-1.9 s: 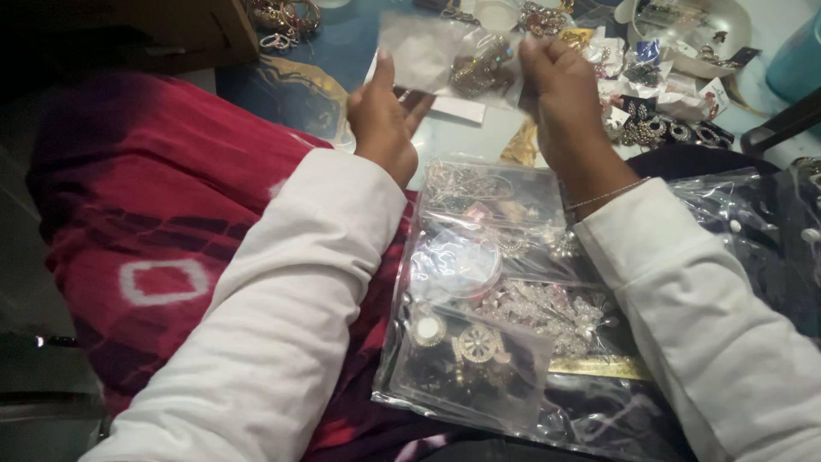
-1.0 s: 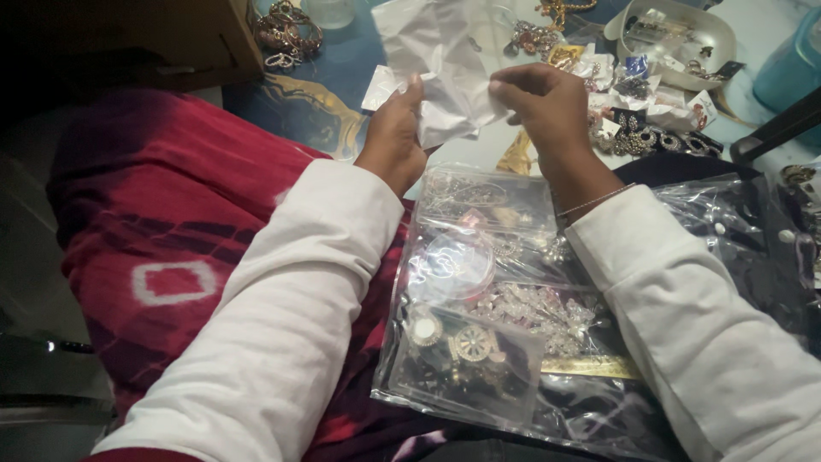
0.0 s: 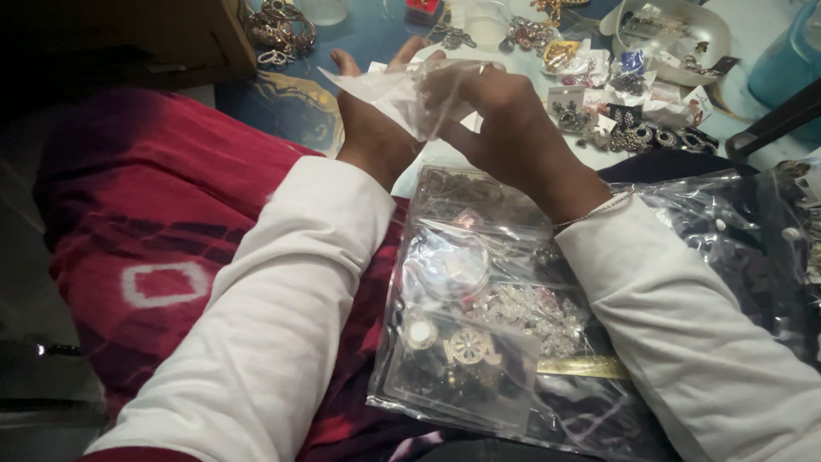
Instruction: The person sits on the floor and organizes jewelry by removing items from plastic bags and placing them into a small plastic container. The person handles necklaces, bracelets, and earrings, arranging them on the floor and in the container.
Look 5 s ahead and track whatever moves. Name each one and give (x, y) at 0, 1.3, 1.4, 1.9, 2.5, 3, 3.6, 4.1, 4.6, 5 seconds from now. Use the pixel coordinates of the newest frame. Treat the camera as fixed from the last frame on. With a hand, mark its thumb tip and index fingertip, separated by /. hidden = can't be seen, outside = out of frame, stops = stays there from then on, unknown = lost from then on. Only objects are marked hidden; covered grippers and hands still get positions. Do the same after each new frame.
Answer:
small clear bag with white backing and gold jewelry: (404, 98) (461, 98) (464, 98) (462, 96) (454, 93) (476, 141) (497, 116) (497, 113) (497, 100) (497, 118)
left hand: (333, 53)/(422, 40) (415, 77)/(421, 25) (416, 74)/(423, 25) (409, 71)/(419, 37) (405, 73)/(415, 39) (411, 57)/(433, 44) (451, 82)/(479, 88) (450, 92)/(466, 98) (447, 93)/(472, 95) (440, 80)/(469, 82)
right hand: (427, 122)/(429, 94) (487, 71)/(491, 58) (486, 74)/(489, 60) (482, 99)/(484, 65) (506, 76)/(486, 64) (500, 108)/(463, 105) (495, 111)/(491, 90) (500, 73)/(498, 68) (536, 61)/(513, 59) (515, 100)/(512, 92)

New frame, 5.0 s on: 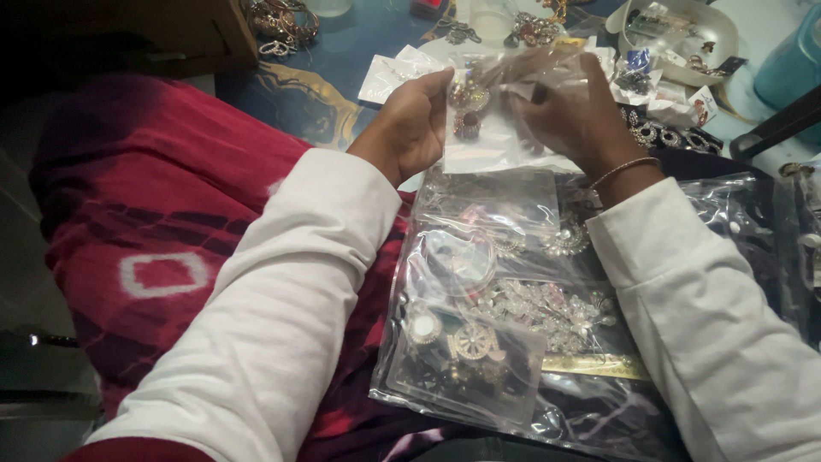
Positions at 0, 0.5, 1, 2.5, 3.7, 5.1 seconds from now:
small clear bag with white backing and gold jewelry: (503, 110) (495, 108) (492, 111) (494, 114) (460, 91) (421, 98)
large clear plastic pouch of jewelry: (562, 305) (562, 305) (562, 305) (562, 305) (562, 305) (586, 297)
left hand: (445, 70)/(475, 73) (441, 74)/(467, 80) (437, 77)/(464, 82) (443, 74)/(467, 78) (432, 79)/(431, 74) (470, 131)/(445, 159)
right hand: (522, 92)/(519, 83) (488, 114)/(488, 110) (465, 131)/(472, 124) (488, 121)/(483, 95) (503, 99)/(496, 90) (796, 177)/(802, 143)

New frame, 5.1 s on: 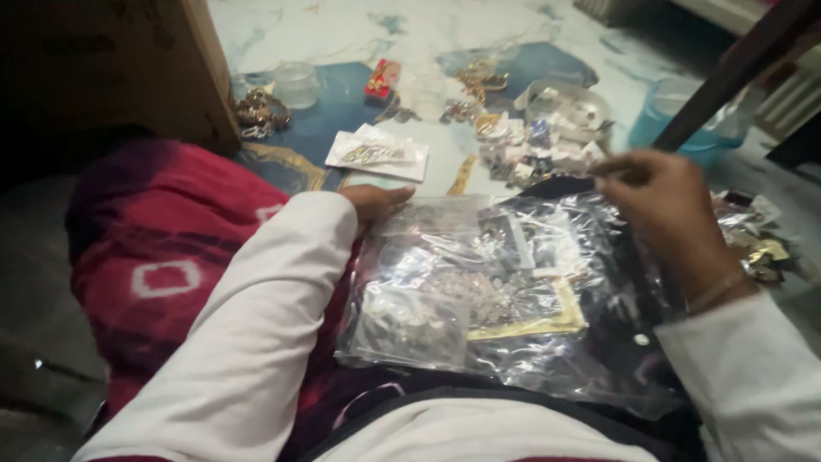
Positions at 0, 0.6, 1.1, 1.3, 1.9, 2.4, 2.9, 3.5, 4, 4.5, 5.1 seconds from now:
large clear plastic pouch of jewelry: (500, 290) (492, 275) (480, 268) (474, 266) (464, 268) (478, 274) (489, 276) (460, 293) stops
small clear hinged plastic box: (410, 323) (410, 323) (410, 323) (410, 323) (361, 314) (473, 285) (641, 106) (403, 150) (403, 158) (401, 168) (403, 169)
left hand: (410, 190)/(397, 215) (382, 158)/(372, 180) (368, 156)/(359, 174) (366, 155)/(361, 173) (369, 156)/(361, 177) (370, 157)/(351, 186) (367, 166)/(361, 183) (378, 144)/(397, 159) (374, 144)/(378, 147) (371, 158)/(380, 166) (375, 164)/(382, 170)
right hand: (595, 187)/(595, 169) (581, 237)/(577, 259) (519, 285)/(489, 279) (486, 280)/(450, 269) (420, 305)/(416, 285) (559, 239)/(527, 241) (725, 85)/(696, 98) (437, 175)/(437, 166) (437, 172)/(436, 163) (432, 176)/(432, 168) (424, 185)/(437, 164)

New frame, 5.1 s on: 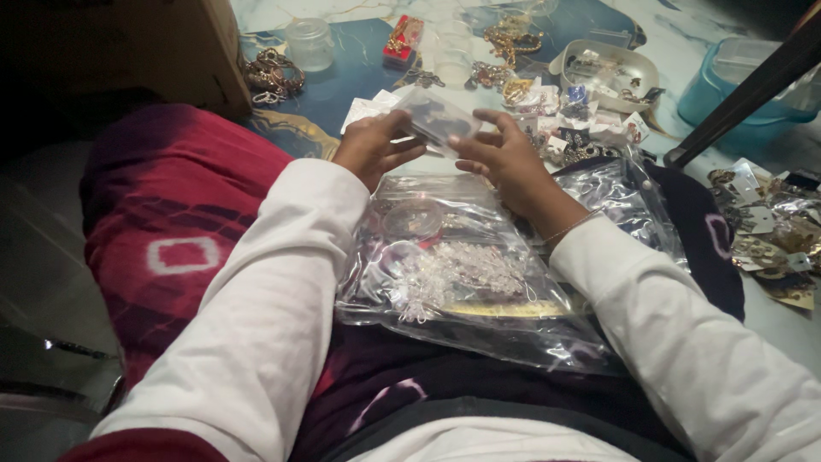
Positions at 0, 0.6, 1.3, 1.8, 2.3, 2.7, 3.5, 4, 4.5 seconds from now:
small clear bag with white backing and gold jewelry: (364, 113) (364, 113) (364, 113) (364, 113) (397, 102) (360, 93) (320, 86) stops
flat white jewelry packet: hidden hidden hidden hidden (402, 85) (355, 76) (341, 66) stops
small clear hinged plastic box: (436, 121) (436, 125) (456, 126) (474, 117) (471, 123) (465, 131) (449, 149) (437, 142) (416, 134)
black choker with round silver pendant: hidden hidden (454, 136) (473, 129) (473, 130) (463, 137) (448, 154) (438, 148) (414, 144)
left hand: (403, 114)/(410, 121) (434, 117)/(421, 108) (442, 155)/(435, 109) (460, 153)/(452, 95) (440, 151)/(437, 116) (415, 122)/(411, 100) (436, 109)/(436, 106) (418, 133)/(421, 113) (387, 117)/(393, 108)
right hand: (460, 141)/(474, 117) (461, 134)/(468, 114) (509, 92)/(506, 105) (517, 73)/(488, 102) (520, 84)/(493, 108) (507, 95)/(481, 118) (476, 125)/(468, 135) (465, 122)/(476, 121) (431, 134)/(428, 123)

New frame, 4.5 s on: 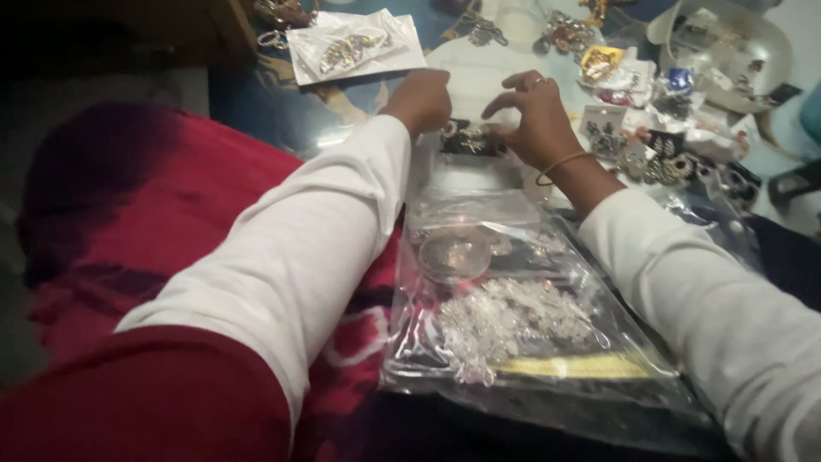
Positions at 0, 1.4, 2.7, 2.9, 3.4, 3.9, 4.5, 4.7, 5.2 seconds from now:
small clear hinged plastic box: (472, 128) (531, 87) (544, 103) (546, 105) (556, 98) (553, 99) (546, 115) stops
black choker with round silver pendant: (467, 136) (485, 50) (452, 46) (420, 112) (425, 119) stops
silver bracelet with round discs: hidden hidden (504, 114) (504, 114) (504, 114) (502, 111) (506, 117) (505, 119) (547, 75)
left hand: (439, 99)/(447, 87) (477, 36)/(480, 64) (428, 47)/(426, 56) (410, 103)/(394, 102) (385, 89)/(382, 83) (411, 79)/(407, 76) (453, 64)/(446, 61) (453, 64)/(446, 62) (471, 41)/(464, 49)
right hand: (492, 135)/(491, 121) (479, 144)/(495, 114) (513, 146)/(523, 113) (509, 145)/(521, 114) (516, 121)/(522, 114) (512, 123)/(525, 115) (521, 123)/(528, 106) (520, 129)/(529, 116) (559, 69)/(568, 64)

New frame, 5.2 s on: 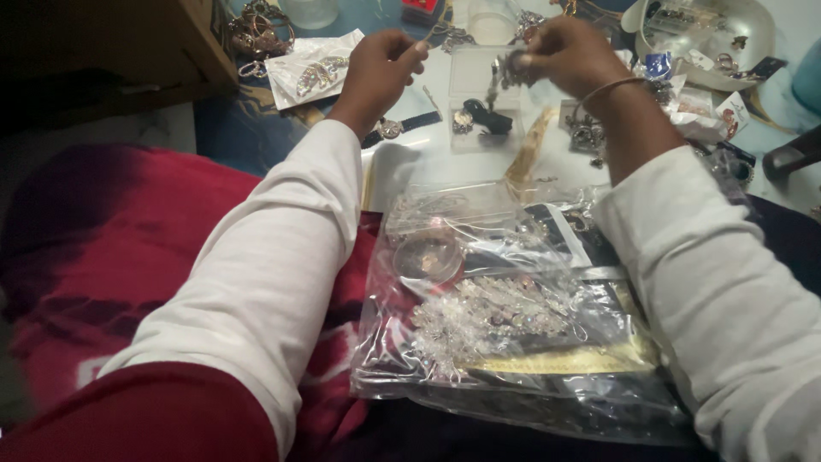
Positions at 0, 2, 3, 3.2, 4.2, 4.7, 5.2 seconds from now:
black ribbon choker with charm: (486, 118) hidden (366, 139) stops
silver bracelet with round discs: (508, 69) hidden (446, 70) (432, 73) (402, 112) (392, 109) (392, 109)

